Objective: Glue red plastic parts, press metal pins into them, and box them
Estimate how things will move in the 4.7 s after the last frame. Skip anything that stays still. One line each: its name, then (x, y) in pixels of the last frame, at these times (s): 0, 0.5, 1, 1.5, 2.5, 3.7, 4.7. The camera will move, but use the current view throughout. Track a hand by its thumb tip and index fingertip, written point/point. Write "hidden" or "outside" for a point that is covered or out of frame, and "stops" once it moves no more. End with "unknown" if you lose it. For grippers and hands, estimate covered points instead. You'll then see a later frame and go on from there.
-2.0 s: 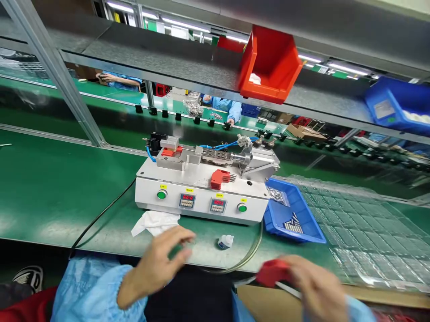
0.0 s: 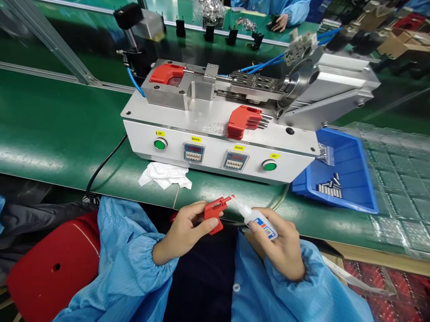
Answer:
white glue bottle: (260, 224) (272, 229) (267, 225) (267, 225) (261, 210) (247, 206) (247, 206)
red plastic part: (215, 213) (213, 214) (213, 214) (213, 213) (208, 211) (163, 172) (165, 179)
red plastic part: (167, 72) (167, 72) (167, 72) (167, 72) (167, 72) (167, 72) (234, 65)
left hand: (220, 218)/(225, 213) (218, 216)/(222, 211) (218, 217)/(222, 213) (217, 217)/(222, 213) (210, 213)/(209, 199) (165, 175)/(164, 166) (165, 180)/(166, 171)
right hand: (248, 217)/(245, 216) (257, 222)/(255, 216) (254, 216)/(252, 216) (254, 217)/(252, 216) (252, 212)/(250, 201) (265, 51)/(254, 71) (255, 62)/(250, 65)

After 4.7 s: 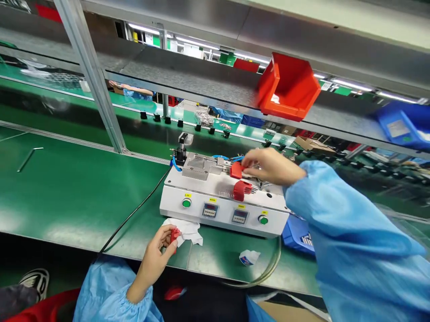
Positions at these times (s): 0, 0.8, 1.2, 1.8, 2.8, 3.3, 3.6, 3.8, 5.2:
red plastic part: (175, 236) (173, 243) (172, 244) (176, 237) (174, 232) (191, 178) (206, 159) (206, 159) (206, 165)
red plastic part: (236, 170) (245, 187) stops
metal pin: hidden hidden hidden (275, 185) (212, 155) hidden hidden hidden hidden
left hand: (177, 237)/(174, 227) (172, 245)/(166, 235) (172, 244)/(165, 233) (177, 240)/(174, 230) (179, 235)/(180, 225) (190, 183)/(190, 174) (197, 158)/(197, 159) (200, 161)/(197, 162) (232, 185)/(232, 180)

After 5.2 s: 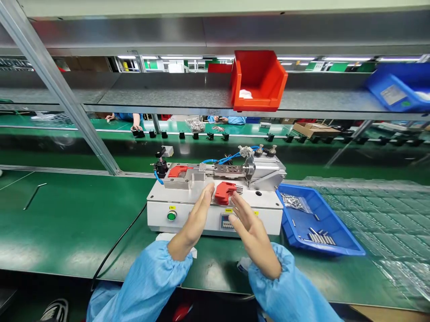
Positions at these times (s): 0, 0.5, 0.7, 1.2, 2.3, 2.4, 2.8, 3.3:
left hand: (206, 189)/(213, 182) (212, 185)/(218, 181) (211, 187)/(220, 182) (231, 194)/(226, 171) (220, 198)/(224, 192) (220, 198)/(225, 193) (221, 198)/(225, 197) (224, 196)/(221, 198)

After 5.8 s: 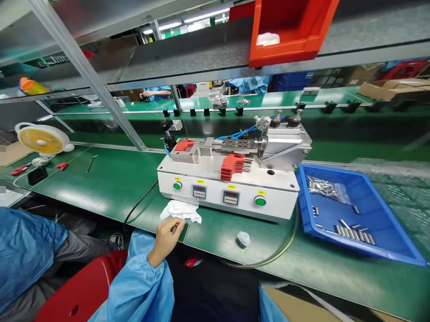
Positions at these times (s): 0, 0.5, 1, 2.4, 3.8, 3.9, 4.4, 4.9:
white glue bottle: (243, 240) (243, 240) (243, 240) (245, 250) (251, 250) (252, 251) (261, 244) (260, 244)
red plastic part: hidden hidden (227, 267) (215, 238) (214, 238) stops
left hand: (184, 222)/(184, 229) (180, 220)/(181, 229) (228, 280)/(238, 258) (217, 235)/(220, 242) (216, 236)/(216, 244) (216, 236)/(214, 246) (217, 238)/(210, 251) (217, 238)/(210, 250)

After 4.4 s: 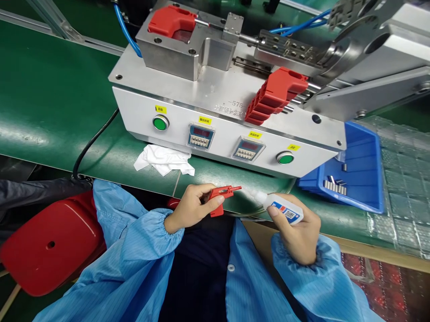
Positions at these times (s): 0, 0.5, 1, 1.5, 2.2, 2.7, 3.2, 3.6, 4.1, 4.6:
white glue bottle: (282, 208) (281, 208) (279, 209) (266, 200) (251, 179) (251, 184) stops
red plastic part: (171, 20) (171, 20) (171, 20) (171, 20) (171, 20) (174, 3) outside (303, 59) (306, 68) (306, 68)
red plastic part: (219, 198) (219, 198) (219, 198) (219, 195) (170, 161) (162, 158) (162, 161) (160, 167) (162, 168) (155, 168)
metal pin: (204, 22) (204, 22) (204, 22) (204, 22) (204, 22) (211, 7) outside (331, 61) (347, 70) (347, 70)
left hand: (225, 196)/(212, 205) (225, 197)/(212, 205) (225, 196)/(219, 203) (225, 193)/(219, 200) (177, 163)/(178, 154) (167, 156)/(174, 151) (165, 158)/(173, 153) (163, 161)/(172, 155) (164, 165)/(171, 159) (161, 165)/(165, 161)
right hand: (265, 201)/(264, 201) (267, 199)/(263, 202) (264, 201)/(262, 203) (258, 204)/(259, 191) (249, 186)/(256, 176) (204, 3)/(195, 9) outside (321, 58)/(316, 62) outside (337, 166)/(352, 182)

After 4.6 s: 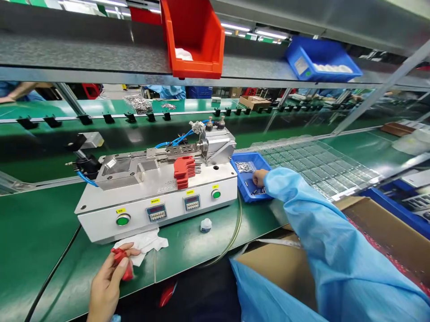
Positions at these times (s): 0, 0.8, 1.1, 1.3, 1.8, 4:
red plastic part: (122, 261) (131, 247) (131, 241) (128, 242) (129, 242) (110, 157)
metal pin: hidden (163, 133) (126, 144) (127, 145) (131, 145) hidden
left hand: (127, 254)/(131, 247) (131, 241)/(139, 232) (132, 237)/(139, 229) (130, 237)/(137, 228) (130, 237)/(137, 229) (116, 176)/(118, 174)
right hand: (246, 178)/(257, 182) (166, 125)/(167, 131) (126, 139)/(131, 136) (132, 140)/(134, 140) (147, 140)/(144, 145) (231, 205)/(221, 190)

